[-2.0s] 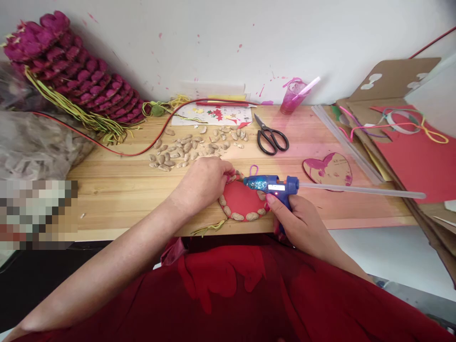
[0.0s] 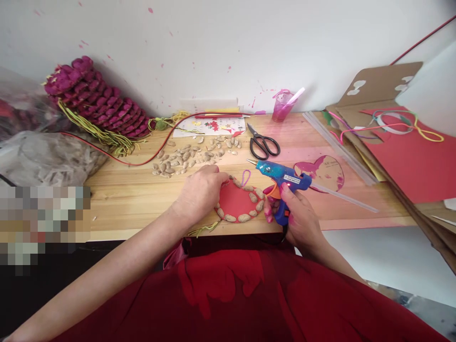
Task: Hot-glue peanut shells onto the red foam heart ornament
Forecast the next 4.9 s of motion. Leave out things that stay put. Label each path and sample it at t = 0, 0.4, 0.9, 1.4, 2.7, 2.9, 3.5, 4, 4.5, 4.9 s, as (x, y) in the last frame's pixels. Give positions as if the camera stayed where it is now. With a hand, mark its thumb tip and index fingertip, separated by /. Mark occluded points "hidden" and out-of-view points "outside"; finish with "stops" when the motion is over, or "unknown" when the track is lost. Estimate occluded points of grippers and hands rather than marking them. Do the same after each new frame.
left hand: (219, 180)/(223, 185) (220, 183)/(225, 186) (222, 179)/(226, 183) (221, 180)/(226, 189) (226, 187)/(225, 189) (227, 189)/(225, 190) (225, 188)/(223, 190) (221, 180)/(220, 188) stops

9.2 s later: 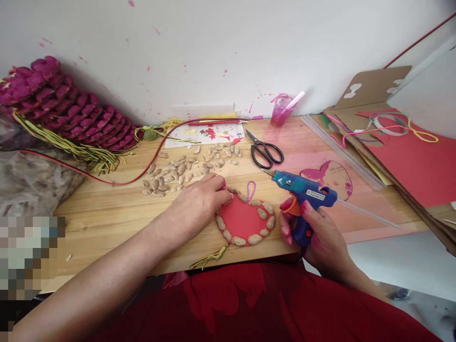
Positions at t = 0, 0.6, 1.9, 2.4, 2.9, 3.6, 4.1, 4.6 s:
blue hot glue gun: (306, 190) (304, 190) (274, 207) (273, 207) (269, 212) (268, 213) (272, 209) (268, 211)
right hand: (303, 201)/(288, 211) (299, 199)/(285, 209) (266, 219)/(264, 231) (264, 216)/(265, 234) (260, 225)/(271, 254) (259, 224)/(269, 250) (263, 220)/(267, 239) (260, 225)/(268, 247)

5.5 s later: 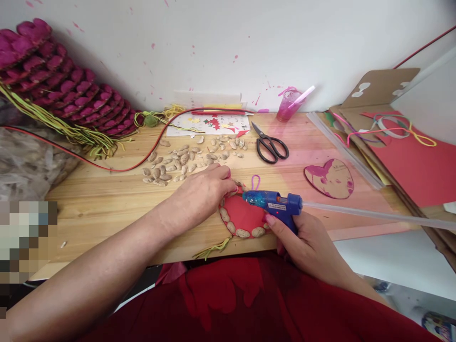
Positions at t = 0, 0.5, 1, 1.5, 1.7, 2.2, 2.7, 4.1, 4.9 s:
blue hot glue gun: (277, 204) (279, 201) (277, 195) (280, 200) (288, 203) (318, 183) (318, 182) (314, 182) (315, 184)
right hand: (268, 216)/(270, 234) (271, 211)/(270, 227) (268, 206)/(273, 223) (271, 212)/(276, 233) (278, 213)/(288, 243) (311, 190)/(295, 202) (311, 189)/(299, 200) (307, 191)/(298, 206) (300, 197)/(291, 202)

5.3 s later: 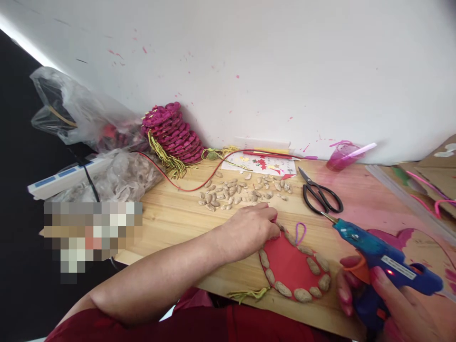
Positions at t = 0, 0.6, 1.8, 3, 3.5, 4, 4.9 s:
left hand: (276, 236)/(271, 239) (272, 221)/(271, 229) (277, 231)/(270, 239) (274, 223)/(279, 228) (284, 174)/(282, 174) (285, 177)/(282, 177) (279, 164)/(272, 169)

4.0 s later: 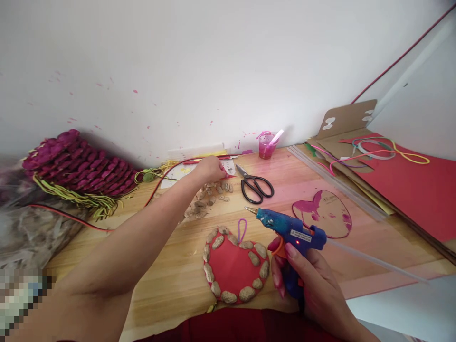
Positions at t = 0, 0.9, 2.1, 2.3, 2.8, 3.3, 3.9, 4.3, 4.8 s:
left hand: (225, 177)/(222, 178) (212, 167)/(208, 174) (188, 193)/(193, 196) (184, 193)/(189, 196) (184, 193)/(188, 195) (186, 194)/(190, 197) (188, 195)/(193, 196) (184, 194)/(185, 198) (178, 222)/(181, 227)
right hand: (284, 243)/(276, 260) (284, 243)/(279, 264) (285, 244)/(276, 246) (284, 244)/(275, 246) (283, 243)/(275, 247) stops

